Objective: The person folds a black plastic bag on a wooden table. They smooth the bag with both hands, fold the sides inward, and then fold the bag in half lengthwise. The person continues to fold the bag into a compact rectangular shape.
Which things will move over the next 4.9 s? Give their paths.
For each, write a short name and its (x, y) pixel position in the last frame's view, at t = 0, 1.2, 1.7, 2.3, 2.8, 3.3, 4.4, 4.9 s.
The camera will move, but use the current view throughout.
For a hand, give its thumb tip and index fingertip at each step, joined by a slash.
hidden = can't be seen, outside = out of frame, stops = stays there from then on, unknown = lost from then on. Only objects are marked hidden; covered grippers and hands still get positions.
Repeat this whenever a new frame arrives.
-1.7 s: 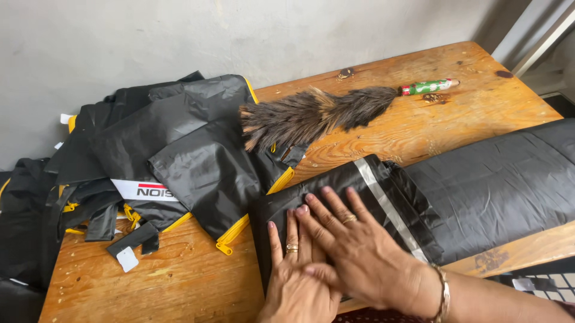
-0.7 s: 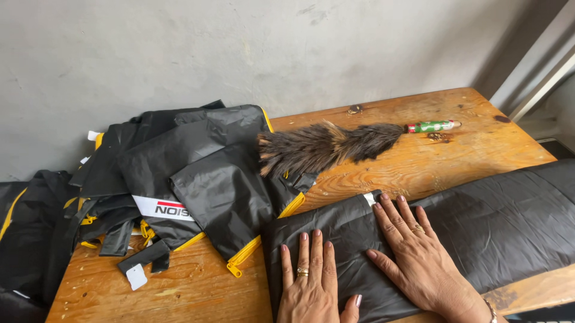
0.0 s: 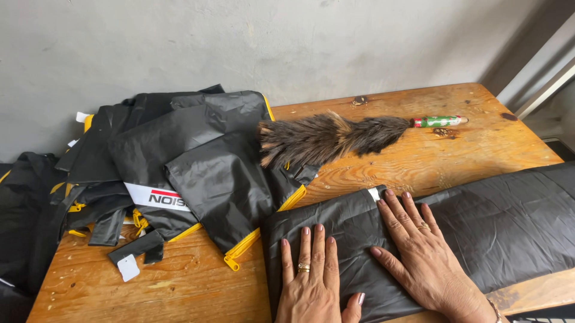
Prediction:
black folded plastic bag with a silver stripe: (436, 240) (447, 246) (440, 238) (411, 225) (409, 218) (408, 219) (407, 220) (399, 204)
left hand: (363, 295)/(332, 237) (349, 264)/(324, 217) (350, 233)/(314, 218) (364, 273)/(331, 210) (373, 271)/(348, 208) (371, 269)/(340, 211) (343, 219)/(363, 193) (323, 205)/(343, 182)
right hand: (372, 252)/(379, 201) (377, 255)/(387, 204) (384, 266)/(399, 220) (353, 264)/(345, 225) (370, 256)/(369, 203) (364, 259)/(363, 207) (391, 269)/(396, 208) (454, 248)/(455, 282)

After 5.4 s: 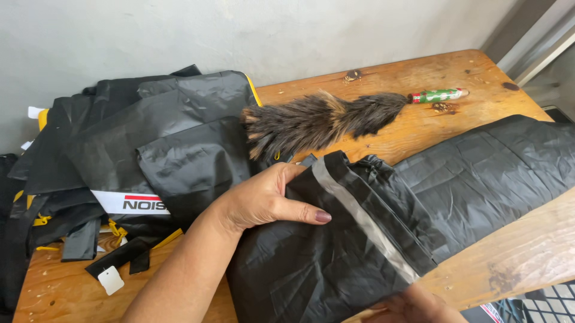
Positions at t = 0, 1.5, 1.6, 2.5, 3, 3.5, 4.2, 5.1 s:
black folded plastic bag with a silver stripe: (404, 208) (399, 215) (401, 215) (388, 237) (372, 257) (373, 257) (371, 255) (367, 259)
left hand: (327, 219)/(346, 187) (344, 237)/(341, 177) (349, 235)/(322, 201) (348, 229)/(319, 215) (308, 252)/(282, 213) (330, 291)/(313, 234) (330, 290)/(305, 242) (335, 288)/(312, 234)
right hand: outside/(373, 263) (404, 245)/(431, 196) (403, 264)/(410, 238) (398, 320)/(367, 242) outside/(317, 268) outside/(322, 258) (311, 322)/(305, 250) (370, 232)/(377, 184)

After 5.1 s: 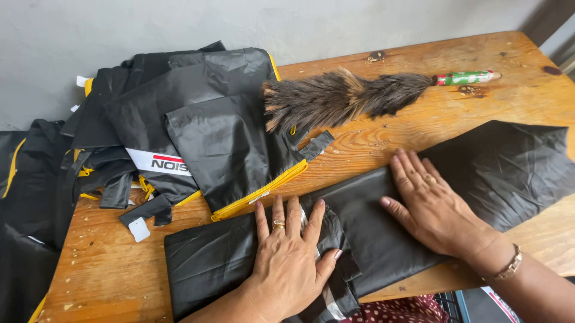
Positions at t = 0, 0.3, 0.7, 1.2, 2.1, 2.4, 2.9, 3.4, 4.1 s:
black folded plastic bag with a silver stripe: (373, 229) (376, 226) (376, 223) (335, 235) (304, 244) (301, 240) (305, 243) (304, 245) (299, 245)
left hand: (339, 252)/(319, 201) (334, 254)/(319, 201) (341, 243)/(317, 197) (364, 254)/(344, 200) (330, 269)/(309, 212) (332, 255)/(305, 227) (362, 229)/(339, 175) (352, 204)/(335, 198) (341, 206)/(337, 178)
right hand: (379, 206)/(389, 159) (326, 286)/(322, 218) (371, 257)/(374, 193) (348, 251)/(341, 206) (376, 213)/(378, 166) (352, 187)/(359, 170) (352, 204)/(369, 189) (395, 170)/(423, 186) (375, 152)/(403, 165)

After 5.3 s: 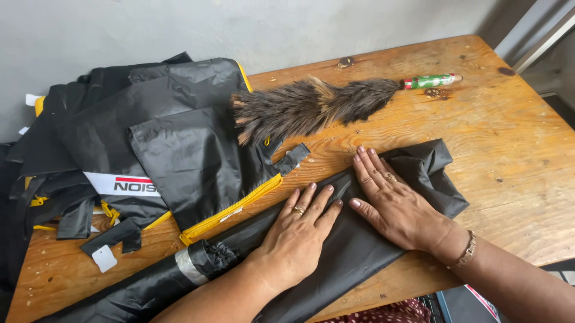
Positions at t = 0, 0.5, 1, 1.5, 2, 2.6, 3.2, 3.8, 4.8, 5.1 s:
black folded plastic bag with a silver stripe: (279, 256) (279, 256) (280, 255) (280, 256) (281, 255) (285, 255) (289, 252) (287, 249) stops
left hand: (315, 233)/(338, 202) (315, 232)/(340, 201) (316, 232)/(340, 200) (313, 232)/(341, 201) (317, 234)/(340, 201) (316, 233)/(341, 201) (320, 232)/(343, 200) (324, 233)/(343, 199) (321, 227)/(343, 195) (300, 182)/(304, 185)
right hand: (355, 204)/(354, 159) (355, 196)/(353, 155) (344, 209)/(345, 161) (373, 185)/(377, 145) (346, 218)/(346, 169) (360, 218)/(364, 168) (382, 192)/(381, 151) (384, 189)/(392, 146) (360, 216)/(355, 171) (381, 186)/(393, 140)

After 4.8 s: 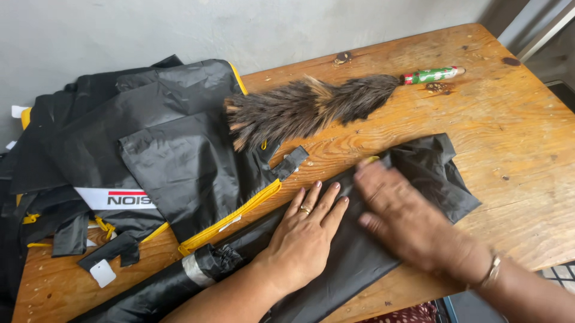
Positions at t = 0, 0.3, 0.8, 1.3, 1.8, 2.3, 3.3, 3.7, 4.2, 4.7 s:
black folded plastic bag with a silver stripe: (287, 256) (289, 254) (290, 251) (291, 249) (294, 249) (296, 249) (296, 247) (295, 247) (292, 245) (283, 249)
left hand: (323, 233)/(344, 199) (300, 188)/(304, 191) (299, 173)/(299, 188) (312, 185)/(305, 192) (321, 189)/(308, 185) (316, 182)/(308, 190) (314, 185)/(309, 179) (319, 179)/(309, 190) (318, 174)/(300, 158) (384, 242)/(372, 190)
right hand: (363, 221)/(357, 175) (383, 190)/(395, 143) (324, 235)/(317, 188) (318, 270)/(313, 217) (348, 218)/(352, 169) (362, 197)/(371, 154) (345, 224)/(344, 178) (397, 270)/(390, 273) (422, 211)/(443, 167) (424, 187)/(409, 169)

